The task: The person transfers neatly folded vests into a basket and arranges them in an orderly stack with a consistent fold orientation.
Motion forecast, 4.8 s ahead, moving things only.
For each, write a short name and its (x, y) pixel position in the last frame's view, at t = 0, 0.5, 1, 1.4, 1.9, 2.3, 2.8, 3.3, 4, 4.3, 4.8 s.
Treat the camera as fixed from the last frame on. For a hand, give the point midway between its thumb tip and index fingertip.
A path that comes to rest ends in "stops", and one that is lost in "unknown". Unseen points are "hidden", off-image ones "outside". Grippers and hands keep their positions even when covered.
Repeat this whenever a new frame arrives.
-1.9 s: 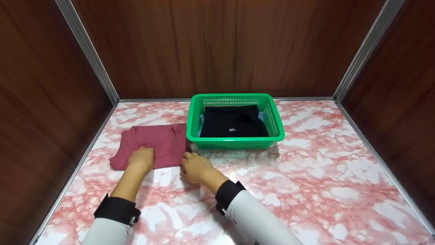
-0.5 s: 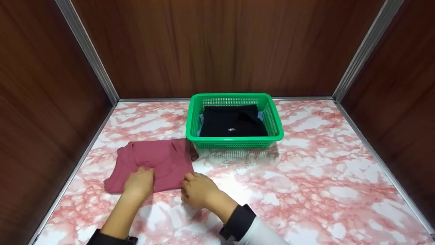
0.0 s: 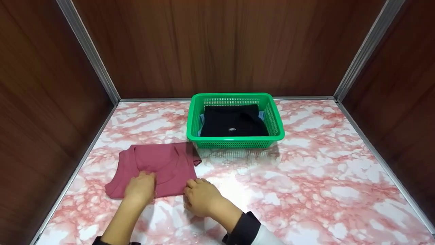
folded pink vest: (155, 169) (157, 173) (162, 178) (166, 180) (174, 179) (185, 178) (197, 178) (209, 177) (223, 177) (230, 177) (232, 177)
left hand: (158, 184) (160, 189) (165, 194) (169, 196) (177, 194) (187, 193) (198, 190) (211, 184) (226, 185) (233, 183) (237, 183)
right hand: (190, 196) (193, 202) (198, 208) (202, 209) (210, 208) (219, 208) (233, 206) (245, 204) (260, 202) (267, 202) (269, 200)

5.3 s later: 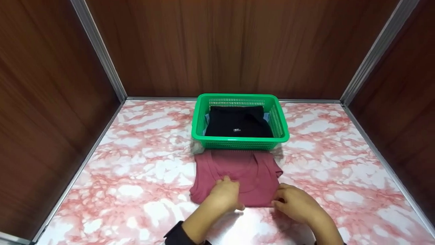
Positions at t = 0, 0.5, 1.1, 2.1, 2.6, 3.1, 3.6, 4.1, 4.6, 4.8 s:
left hand: (243, 196) (238, 182) (208, 163) (206, 171) (208, 168) (211, 165) (210, 164) (211, 163) stops
right hand: (276, 201) (274, 185) (280, 164) (274, 172) (273, 171) (273, 170) (274, 169) (275, 168) (276, 166) (277, 165)

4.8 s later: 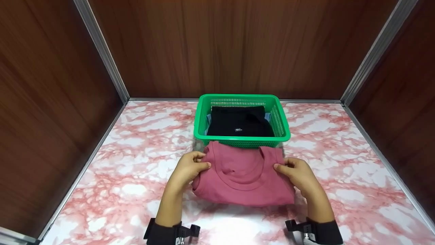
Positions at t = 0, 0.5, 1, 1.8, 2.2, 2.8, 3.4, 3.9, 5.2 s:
folded pink vest: (243, 174) (244, 173) (244, 171) (245, 168) (246, 166) (247, 162) (246, 154) (247, 146) (247, 133)
left hand: (213, 159) (212, 158) (212, 156) (212, 154) (214, 152) (215, 147) (215, 139) (214, 133) (216, 121)
right hand: (278, 163) (281, 163) (281, 159) (283, 155) (284, 153) (284, 149) (284, 141) (283, 132) (283, 122)

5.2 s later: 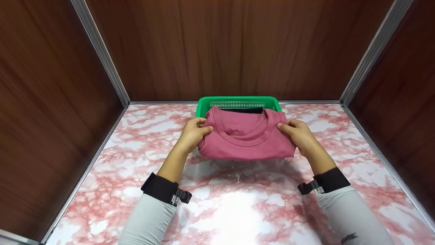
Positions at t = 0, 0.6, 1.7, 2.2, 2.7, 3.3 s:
folded pink vest: (246, 135) (246, 132) (243, 125) (242, 121) (243, 117) (242, 117)
left hand: (215, 123) (216, 121) (214, 112) (213, 108) (215, 104) (214, 103)
right hand: (281, 123) (281, 120) (277, 111) (275, 107) stops

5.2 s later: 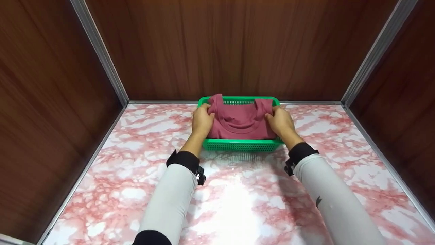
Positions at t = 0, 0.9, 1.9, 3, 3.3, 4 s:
left hand: (216, 107) (216, 111) (216, 116) stops
right hand: (271, 111) (271, 115) (271, 120) stops

